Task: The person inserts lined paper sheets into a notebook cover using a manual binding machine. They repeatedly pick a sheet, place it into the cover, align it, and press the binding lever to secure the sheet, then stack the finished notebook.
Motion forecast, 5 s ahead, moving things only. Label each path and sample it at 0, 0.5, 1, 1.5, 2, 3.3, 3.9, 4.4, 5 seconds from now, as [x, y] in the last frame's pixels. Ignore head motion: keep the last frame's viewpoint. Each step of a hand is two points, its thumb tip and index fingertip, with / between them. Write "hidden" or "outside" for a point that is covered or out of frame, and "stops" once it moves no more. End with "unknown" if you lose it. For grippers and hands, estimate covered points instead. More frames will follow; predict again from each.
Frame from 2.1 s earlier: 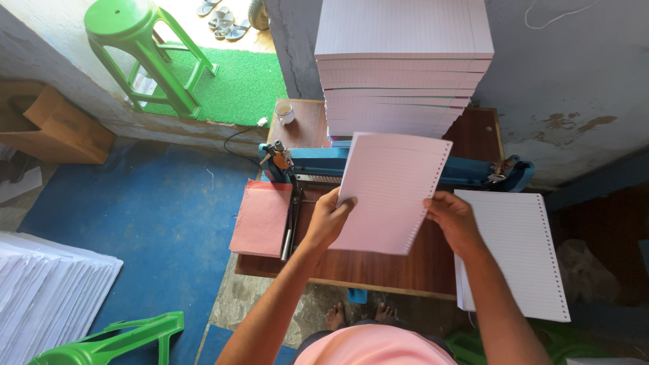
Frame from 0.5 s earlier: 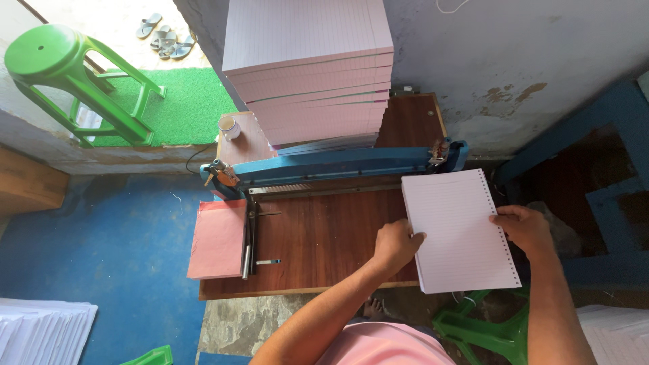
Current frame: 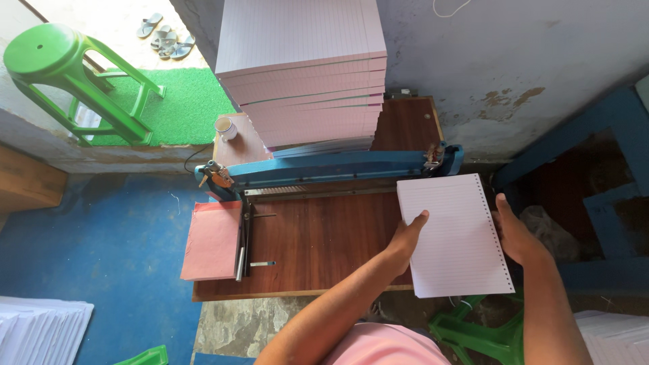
bunch of lined paper sheets: [301, 26] [301, 26] [301, 26] [301, 26] [305, 25] [291, 32] [303, 35] [310, 33] [324, 106]
left hand: [427, 214]/[416, 223] [423, 205]/[415, 221] [393, 195]/[390, 199] [359, 199]/[359, 202] [346, 207]/[350, 208] [339, 193]/[344, 195] [336, 196]/[342, 197] [332, 185]/[340, 185] [274, 143]/[286, 150]
right hand: [501, 194]/[482, 214] [499, 195]/[473, 218] [485, 139]/[496, 129] [380, 51]/[383, 43] [380, 50]/[381, 42] [361, 75]/[371, 71] [397, 44]/[391, 68] [394, 55]/[388, 64] [403, 154]/[395, 160]

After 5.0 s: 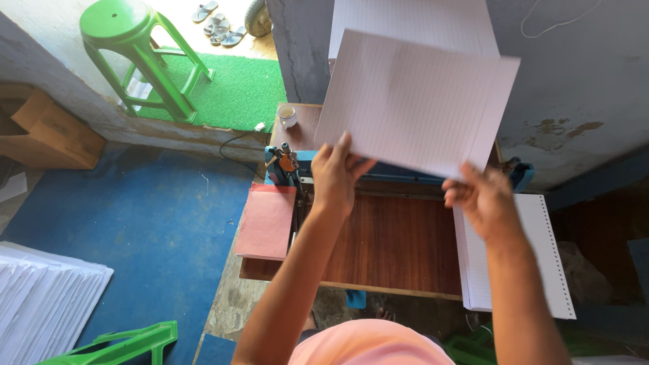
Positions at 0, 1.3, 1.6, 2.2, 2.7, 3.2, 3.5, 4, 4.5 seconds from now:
bunch of lined paper sheets: [416, 103] [356, 219] [354, 218] [353, 217] [355, 217] stops
left hand: [344, 134]/[352, 143] [323, 235]/[330, 236] [320, 231]/[326, 231] [318, 229]/[323, 228] [322, 228]/[327, 226] [325, 228]/[332, 228] stops
right hand: [468, 163]/[456, 169] [397, 238]/[392, 248] [392, 234]/[387, 243] [399, 232]/[394, 236] [403, 233]/[398, 236] [408, 233]/[405, 236] stops

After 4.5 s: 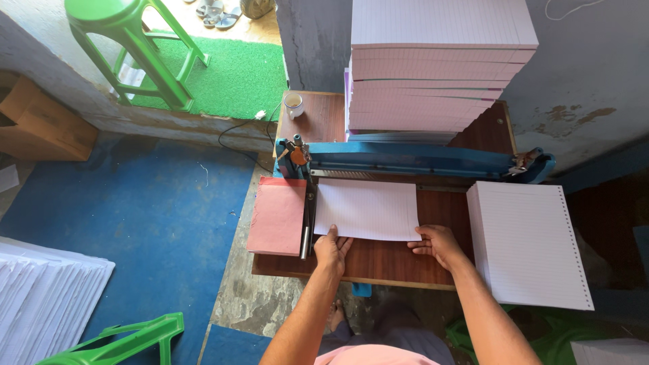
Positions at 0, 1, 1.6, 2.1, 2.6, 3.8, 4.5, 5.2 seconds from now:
bunch of lined paper sheets: [367, 210] [368, 221] [379, 216] [427, 191] [450, 211] [513, 246] stops
left hand: [332, 222]/[340, 222] [369, 271]/[368, 250] [367, 236]/[377, 221] [390, 194]/[397, 181] [413, 207]/[417, 202] [473, 236]/[465, 240] [480, 238]/[460, 226] [469, 227]/[447, 213]
right hand: [417, 225]/[412, 228] [419, 245]/[415, 250] [440, 224]/[424, 231] [439, 206]/[431, 199] [489, 228]/[484, 223] [542, 256]/[550, 248] [541, 245]/[543, 244] [549, 219]/[558, 229]

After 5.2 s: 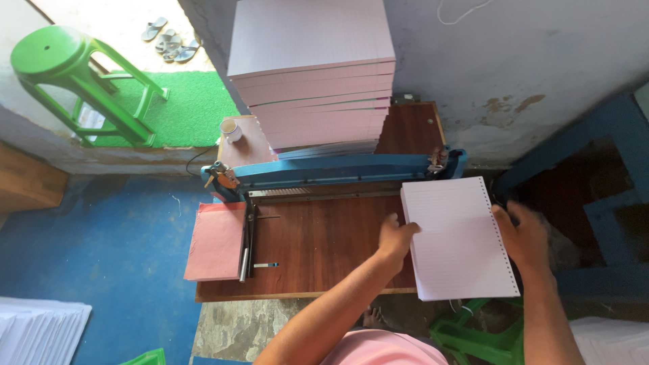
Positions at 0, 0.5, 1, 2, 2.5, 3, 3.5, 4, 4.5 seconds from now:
bunch of lined paper sheets: [310, 30] [310, 30] [310, 30] [309, 30] [306, 28] [304, 34] [313, 39] [310, 44] [316, 47]
left hand: [419, 227]/[400, 215] [371, 194]/[368, 186] [353, 203]/[351, 195] [348, 211]/[348, 204] [348, 207]/[349, 201] [330, 158]/[337, 154] [302, 65]/[316, 72] [312, 72]/[322, 80] [276, 73]/[288, 78]
right hand: [494, 209]/[507, 217] [409, 79]/[416, 70] [371, 57]/[373, 50] [376, 53]/[378, 47] [375, 44]/[384, 45] [370, 59]/[374, 66] [367, 80]/[381, 73] [398, 57]/[387, 72] [401, 70]/[391, 75]

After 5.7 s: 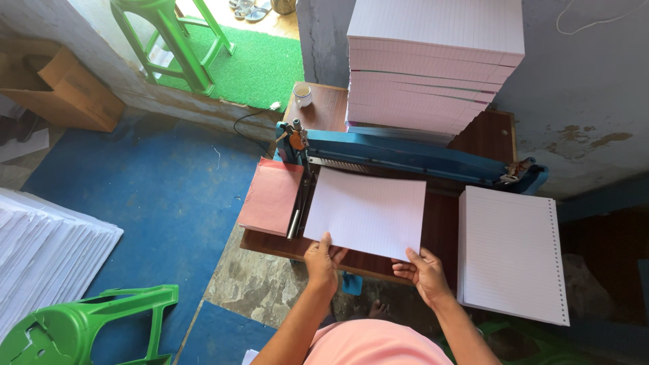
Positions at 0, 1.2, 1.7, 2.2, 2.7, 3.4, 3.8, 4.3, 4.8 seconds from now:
bunch of lined paper sheets: [366, 214] [361, 203] [362, 201] [363, 203] [363, 202] [364, 203] [364, 203] [361, 204] [361, 208]
left hand: [326, 233]/[333, 235] [326, 210]/[334, 212] [327, 210]/[334, 211] [328, 210]/[336, 212] [329, 209]/[337, 212] [330, 211]/[339, 214] [330, 210]/[337, 213] [327, 210]/[334, 214] [341, 239]/[331, 246]
right hand: [410, 248]/[401, 250] [398, 220]/[392, 225] [404, 215]/[409, 209] [407, 215]/[411, 208] [406, 213]/[412, 206] [407, 213]/[411, 207] [407, 213]/[412, 207] [404, 217]/[406, 212] [404, 225]/[403, 224]

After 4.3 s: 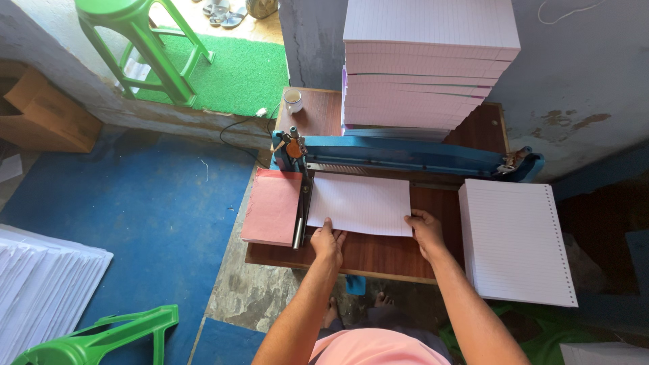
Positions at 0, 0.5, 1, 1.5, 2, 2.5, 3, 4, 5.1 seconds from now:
bunch of lined paper sheets: [360, 205] [360, 209] [365, 208] [393, 179] [411, 183] [454, 215] [497, 245] stops
left hand: [326, 214]/[333, 217] [343, 242]/[333, 250] [364, 232]/[369, 220] [367, 189]/[372, 178] [378, 183]/[382, 177] [418, 202]/[415, 198] [459, 238]/[454, 233] [479, 228]/[460, 228] [467, 221]/[437, 222]
right hand: [404, 214]/[405, 209] [404, 222]/[403, 221] [413, 215]/[410, 215] [427, 191]/[427, 182] [449, 188]/[443, 182] [501, 209]/[498, 206] [537, 237]/[537, 235] [548, 207]/[529, 224] [573, 199]/[554, 218]

